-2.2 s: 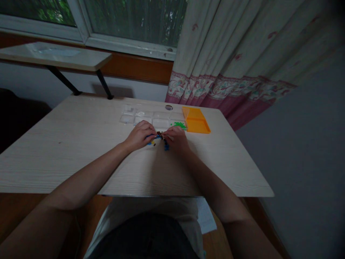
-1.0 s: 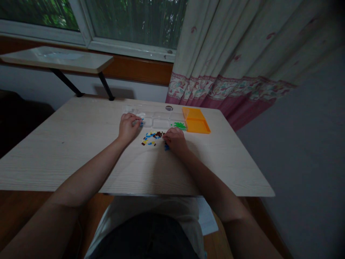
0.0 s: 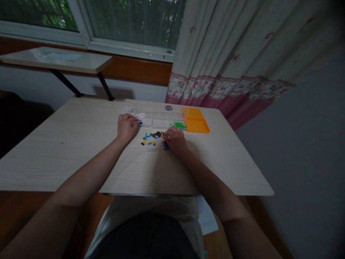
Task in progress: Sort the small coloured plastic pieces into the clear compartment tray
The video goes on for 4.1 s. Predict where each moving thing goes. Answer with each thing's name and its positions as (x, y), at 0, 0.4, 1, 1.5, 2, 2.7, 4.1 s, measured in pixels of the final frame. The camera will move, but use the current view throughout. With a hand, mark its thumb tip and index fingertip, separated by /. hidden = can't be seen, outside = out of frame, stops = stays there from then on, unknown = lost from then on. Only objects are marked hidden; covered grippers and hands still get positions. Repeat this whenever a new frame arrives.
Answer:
left hand: (140, 121)/(138, 121) (138, 121)/(138, 121) (144, 123)/(145, 121) (157, 137)/(159, 135) (158, 136)/(159, 136) stops
right hand: (164, 135)/(164, 137) (167, 133)/(165, 135) (167, 133)/(165, 134) (162, 134)/(161, 136) (162, 135)/(159, 135) (161, 136)/(157, 133) (160, 138)/(158, 137)

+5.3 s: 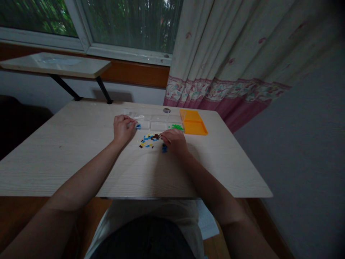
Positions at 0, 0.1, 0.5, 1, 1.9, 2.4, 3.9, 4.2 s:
left hand: (137, 122)/(135, 123) (136, 122)/(134, 123) (135, 123)/(134, 124) (136, 123)/(134, 123) (135, 123)/(135, 124) (135, 122)/(134, 122) (155, 141)/(156, 139) (155, 141)/(156, 139)

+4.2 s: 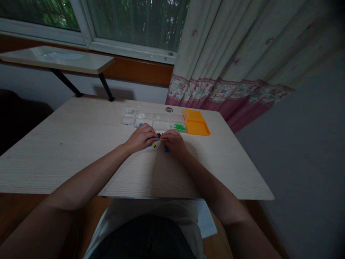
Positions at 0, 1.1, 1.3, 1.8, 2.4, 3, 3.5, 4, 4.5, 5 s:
small blue plastic piece: (159, 140) (142, 122) (140, 125) hidden hidden hidden hidden hidden hidden hidden
left hand: (157, 140)/(158, 139) (142, 122)/(142, 122) (138, 120)/(137, 120) (139, 120)/(138, 121) (139, 120)/(138, 121) (137, 121)/(136, 121) (138, 120)/(138, 120) (156, 135)/(157, 133) (158, 139)/(160, 135) (158, 139)/(161, 135)

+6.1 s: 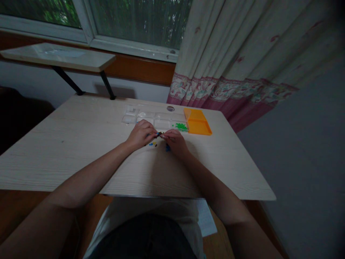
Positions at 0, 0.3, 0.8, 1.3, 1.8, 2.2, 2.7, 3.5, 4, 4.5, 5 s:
small blue plastic piece: (157, 134) (146, 123) (141, 123) hidden hidden hidden hidden hidden hidden hidden hidden
cluster of blue plastic pieces: (168, 149) (168, 149) (168, 149) (168, 148) (162, 140) stops
left hand: (157, 135)/(157, 133) (145, 123)/(144, 122) (138, 119)/(137, 119) (140, 120)/(139, 120) (140, 120)/(139, 121) (141, 120)/(140, 121) (140, 120)/(140, 120) (139, 119)/(139, 119) (143, 120)/(144, 119) (155, 131)/(156, 132) (155, 132)/(156, 132)
right hand: (162, 135)/(161, 137) (164, 134)/(163, 137) (166, 140)/(166, 140) (170, 150)/(166, 147) (164, 141)/(161, 139) (173, 150)/(168, 148) (167, 142)/(163, 142) (168, 139)/(165, 139) (167, 140)/(165, 139) (164, 142)/(163, 141) (164, 142)/(162, 141)

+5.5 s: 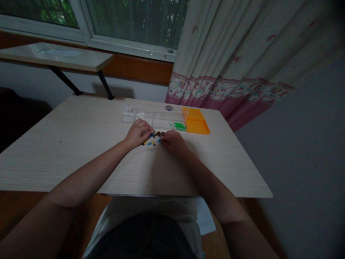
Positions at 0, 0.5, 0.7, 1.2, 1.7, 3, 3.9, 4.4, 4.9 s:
small blue plastic piece: hidden hidden hidden (158, 139) (159, 139) (141, 120) (140, 123) hidden hidden
left hand: (153, 131)/(154, 132) (154, 133)/(154, 133) (156, 138)/(158, 135) (157, 140)/(158, 138) (157, 140)/(157, 140) (140, 120)/(139, 121) (138, 121)/(136, 121) (138, 120)/(138, 120) (155, 137)/(157, 134)

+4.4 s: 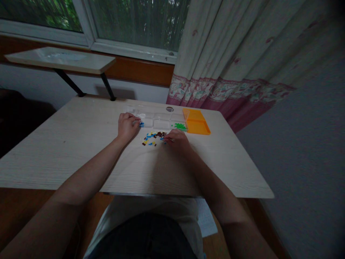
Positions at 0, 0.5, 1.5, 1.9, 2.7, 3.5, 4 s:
small blue plastic piece: hidden hidden (160, 137) (160, 138) (154, 130) (141, 122) (142, 123)
left hand: (139, 121)/(139, 120) (157, 137)/(159, 134) (158, 140)/(160, 138) (158, 140)/(159, 138) (153, 131)/(154, 129) (142, 121)/(139, 120) (141, 121)/(139, 121)

